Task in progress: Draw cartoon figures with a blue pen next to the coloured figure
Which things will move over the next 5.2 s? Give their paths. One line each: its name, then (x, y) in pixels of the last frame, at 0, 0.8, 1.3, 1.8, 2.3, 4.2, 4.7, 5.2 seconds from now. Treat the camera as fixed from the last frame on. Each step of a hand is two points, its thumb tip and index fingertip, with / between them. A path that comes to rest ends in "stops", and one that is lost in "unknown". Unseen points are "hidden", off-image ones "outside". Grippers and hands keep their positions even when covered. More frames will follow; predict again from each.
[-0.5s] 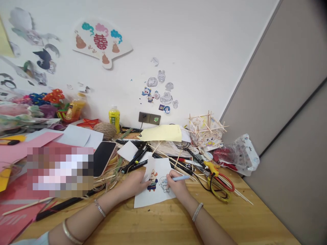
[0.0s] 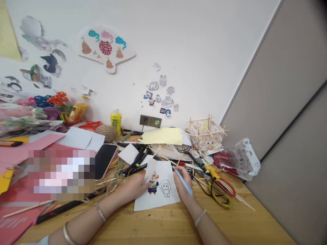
light blue pen: (183, 181) (178, 181) (176, 181) (175, 181) (175, 181) (176, 180) stops
left hand: (150, 183)/(150, 181) (150, 178)/(153, 175) (148, 184)/(152, 179) (148, 185)/(153, 180) unknown
right hand: (174, 172)/(175, 170) (164, 181)/(166, 185) (164, 181)/(167, 189) (163, 183)/(166, 190) (163, 182)/(166, 190) (163, 182)/(167, 189) (164, 182)/(168, 189) (165, 181)/(169, 188)

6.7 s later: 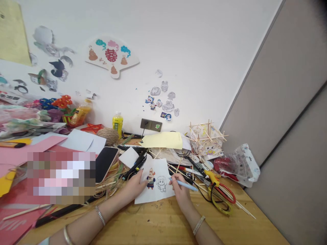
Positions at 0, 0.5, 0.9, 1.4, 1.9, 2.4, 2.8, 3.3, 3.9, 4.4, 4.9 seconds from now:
light blue pen: (184, 184) (178, 184) (175, 187) (174, 188) (174, 188) (175, 187) (175, 187) (175, 186) (176, 186) (178, 184) (194, 177)
white paper with cartoon figures: (156, 181) (157, 186) stops
left hand: (147, 180)/(149, 171) (150, 194)/(151, 173) (151, 196)/(151, 168) (150, 196)/(150, 169) stops
right hand: (173, 176)/(171, 181) (165, 184)/(169, 191) (164, 189)/(167, 195) (163, 189)/(167, 195) (163, 190)/(167, 195) (164, 189)/(168, 195) (164, 189)/(168, 195) (163, 190)/(167, 196) (164, 189)/(168, 195) (167, 185)/(172, 192) (182, 172)/(184, 180)

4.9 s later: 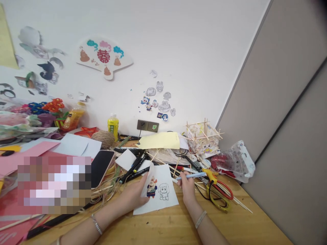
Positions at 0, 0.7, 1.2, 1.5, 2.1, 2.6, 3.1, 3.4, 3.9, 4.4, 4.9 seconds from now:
light blue pen: (192, 176) (181, 180) (178, 180) (176, 182) (175, 182) (176, 182) (176, 183) (178, 183) (173, 188) stops
left hand: (146, 198)/(148, 172) (146, 190)/(147, 172) (146, 196)/(148, 172) stops
right hand: (180, 171)/(182, 179) (166, 180)/(168, 184) (168, 183)/(173, 190) (167, 184)/(172, 192) (167, 185)/(173, 191) (167, 185)/(173, 191) (166, 187)/(171, 194) (165, 186)/(168, 194) (160, 192)/(164, 197) stops

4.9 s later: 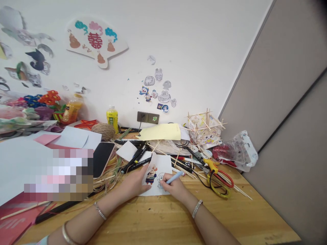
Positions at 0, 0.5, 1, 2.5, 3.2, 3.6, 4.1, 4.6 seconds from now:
light blue pen: (173, 178) (174, 177) (174, 177) (175, 176) (175, 175) (175, 175) (176, 173) (179, 171)
right hand: (161, 182)/(166, 186) (163, 181)/(167, 185) (163, 181)/(168, 185) (166, 181)/(170, 185) (166, 181)/(172, 184) (167, 180)/(172, 184) (168, 179)/(173, 183) (170, 173)/(174, 179)

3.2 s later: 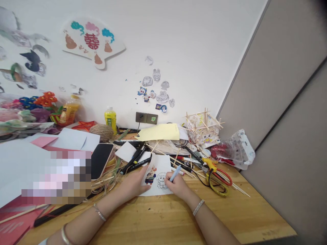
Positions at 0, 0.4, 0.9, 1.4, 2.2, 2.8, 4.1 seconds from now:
light blue pen: (174, 175) (174, 175) (175, 173) (178, 170) (183, 171) (186, 171) (175, 177)
white paper with cartoon figures: (156, 175) (156, 175) (156, 175) (157, 175) (156, 171) (159, 185) (156, 189)
left hand: (148, 186)/(150, 166) (148, 186)/(150, 166) (148, 186)/(150, 167) (148, 183)/(149, 169) (147, 169)/(146, 170) (151, 172)/(149, 167) (146, 180)/(147, 169)
right hand: (166, 181)/(171, 184) (166, 180)/(171, 183) (167, 179)/(172, 183) (169, 173)/(173, 179) (176, 162)/(173, 163) (174, 170)/(173, 166) (164, 178)/(169, 182)

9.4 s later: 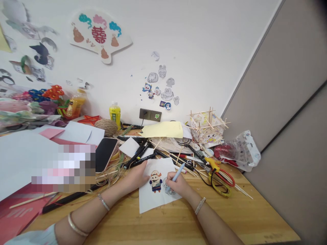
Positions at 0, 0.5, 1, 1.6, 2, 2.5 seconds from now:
light blue pen: (177, 174) (177, 173) (189, 170) (179, 173) stops
right hand: (166, 182)/(171, 184) (167, 183)/(171, 185) (174, 164)/(174, 167) (167, 176)/(172, 181) stops

